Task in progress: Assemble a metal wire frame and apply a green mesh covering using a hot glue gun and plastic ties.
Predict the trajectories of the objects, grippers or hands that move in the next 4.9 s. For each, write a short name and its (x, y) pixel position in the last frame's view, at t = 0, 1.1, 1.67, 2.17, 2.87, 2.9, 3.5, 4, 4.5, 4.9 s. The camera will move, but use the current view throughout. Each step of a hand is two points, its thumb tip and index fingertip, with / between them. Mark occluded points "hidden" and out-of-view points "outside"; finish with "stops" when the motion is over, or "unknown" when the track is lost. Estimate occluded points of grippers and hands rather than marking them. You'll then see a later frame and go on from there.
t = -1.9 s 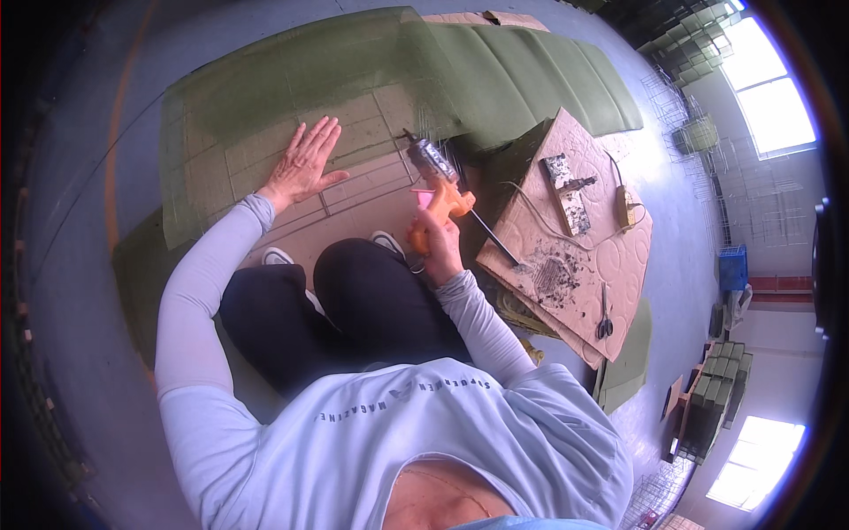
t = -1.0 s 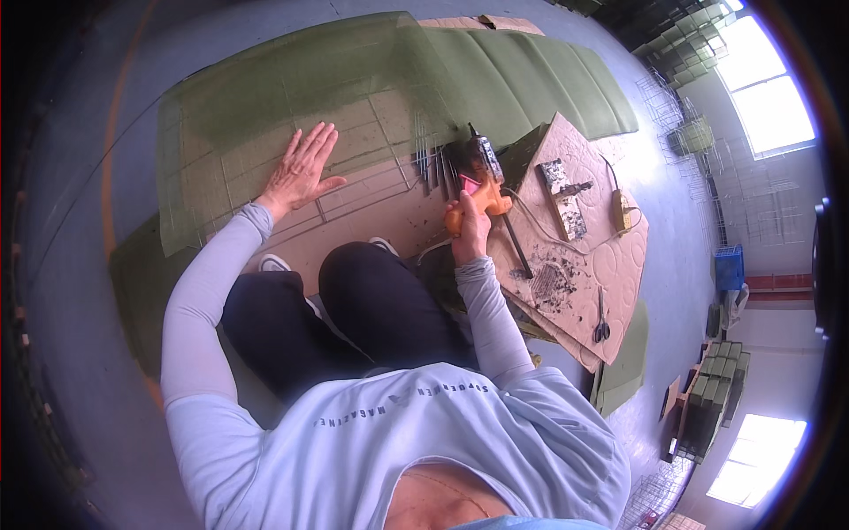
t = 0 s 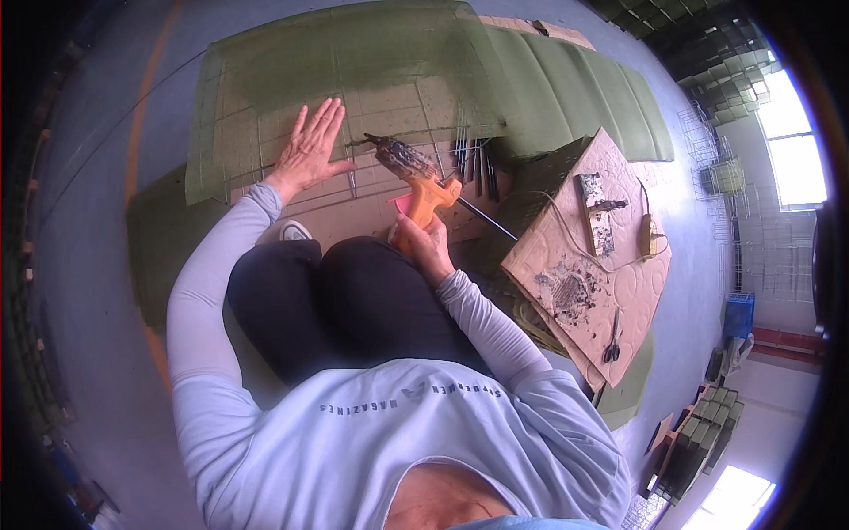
orange hot glue gun: (424, 188) (537, 137) (549, 115) (454, 151) (313, 202) (310, 200) (292, 188) stops
translucent green mesh sheet: (342, 86) (342, 86) (342, 86) (342, 86) (288, 96) (287, 98) (275, 102) stops
left hand: (354, 167)/(339, 106) (337, 155)/(328, 111) (333, 149)/(323, 105) (226, 173)/(239, 144) (229, 164)/(233, 150) (229, 161)/(233, 147) (229, 154)/(233, 142) stops
right hand: (402, 215)/(403, 218) (509, 134)/(513, 133) (517, 116)/(527, 116) (447, 182)/(441, 159) (308, 228)/(304, 216) (304, 226)/(300, 215) (285, 218)/(286, 210) stops

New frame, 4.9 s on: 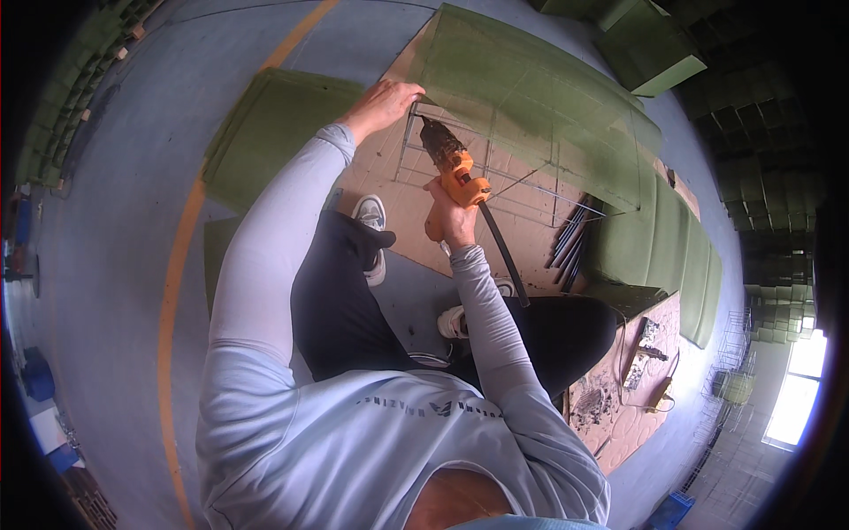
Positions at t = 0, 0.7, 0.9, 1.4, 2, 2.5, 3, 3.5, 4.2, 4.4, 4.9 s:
orange hot glue gun: (455, 170) (470, 175) (472, 177) (483, 181) (491, 184) (500, 187) (517, 197) (502, 189) (498, 184) (504, 189) (505, 186)
right hand: (432, 188)/(435, 187) (445, 192)/(446, 188) (449, 193)/(449, 191) (457, 199)/(462, 198) (466, 200)/(468, 200) (472, 201)/(476, 198) (488, 208)/(495, 207) (475, 203)/(481, 201) (471, 199)/(473, 199) (477, 202)/(482, 199) (477, 202)/(481, 199)

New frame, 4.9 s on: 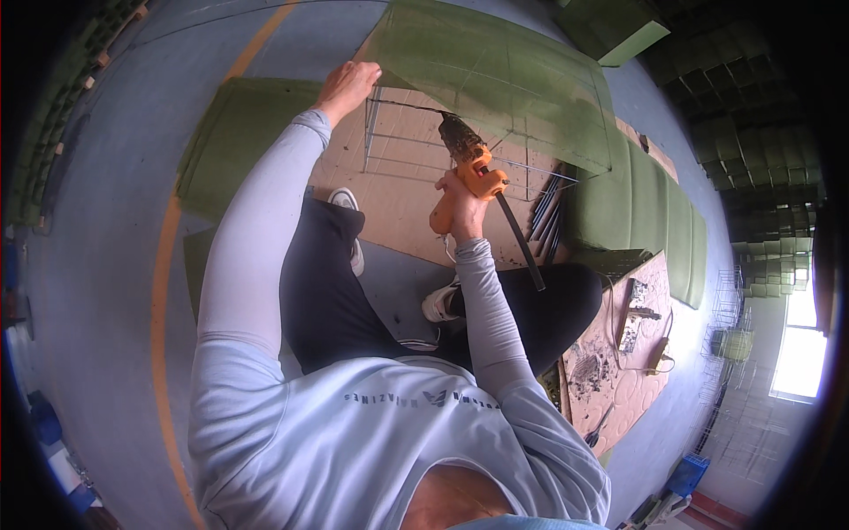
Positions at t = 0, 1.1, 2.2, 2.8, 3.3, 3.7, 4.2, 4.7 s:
orange hot glue gun: (472, 160) (501, 174) (521, 179) (514, 176) (505, 173) (502, 172) (500, 173) (493, 178)
left hand: (378, 70)/(369, 78) (379, 64)/(370, 70) (387, 55)/(382, 57) (389, 56)/(382, 58) (390, 56)/(384, 59) (390, 58)/(384, 61) (389, 59)/(383, 61) (379, 71)/(377, 69)
right hand: (446, 179)/(450, 176) (475, 182)/(483, 176) (494, 185)/(502, 179) (487, 184)/(497, 177) (479, 184)/(487, 176) (476, 182)/(483, 177) (474, 183)/(480, 179) (474, 189)/(474, 181)

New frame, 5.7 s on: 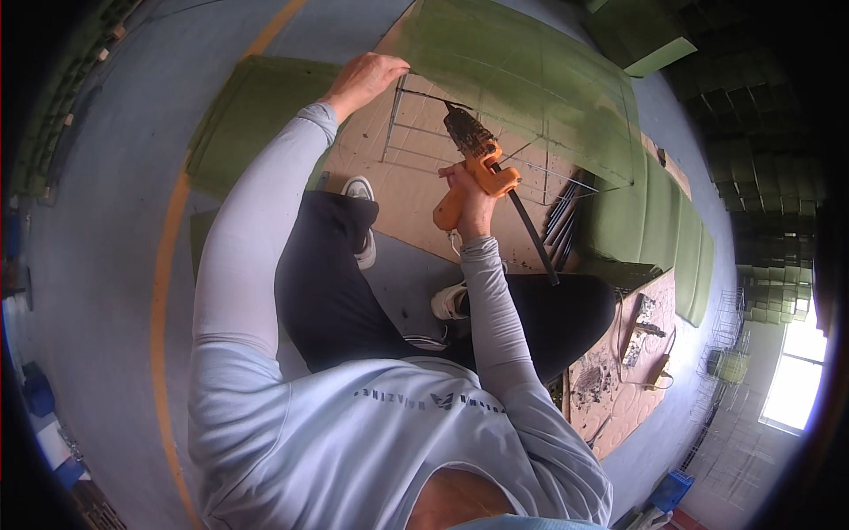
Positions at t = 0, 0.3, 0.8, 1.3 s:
orange hot glue gun: (479, 156) (475, 153) (461, 148) (448, 143)
right hand: (456, 170)/(460, 163) (452, 166)/(456, 160) (437, 163)/(440, 156) (424, 158)/(427, 152)

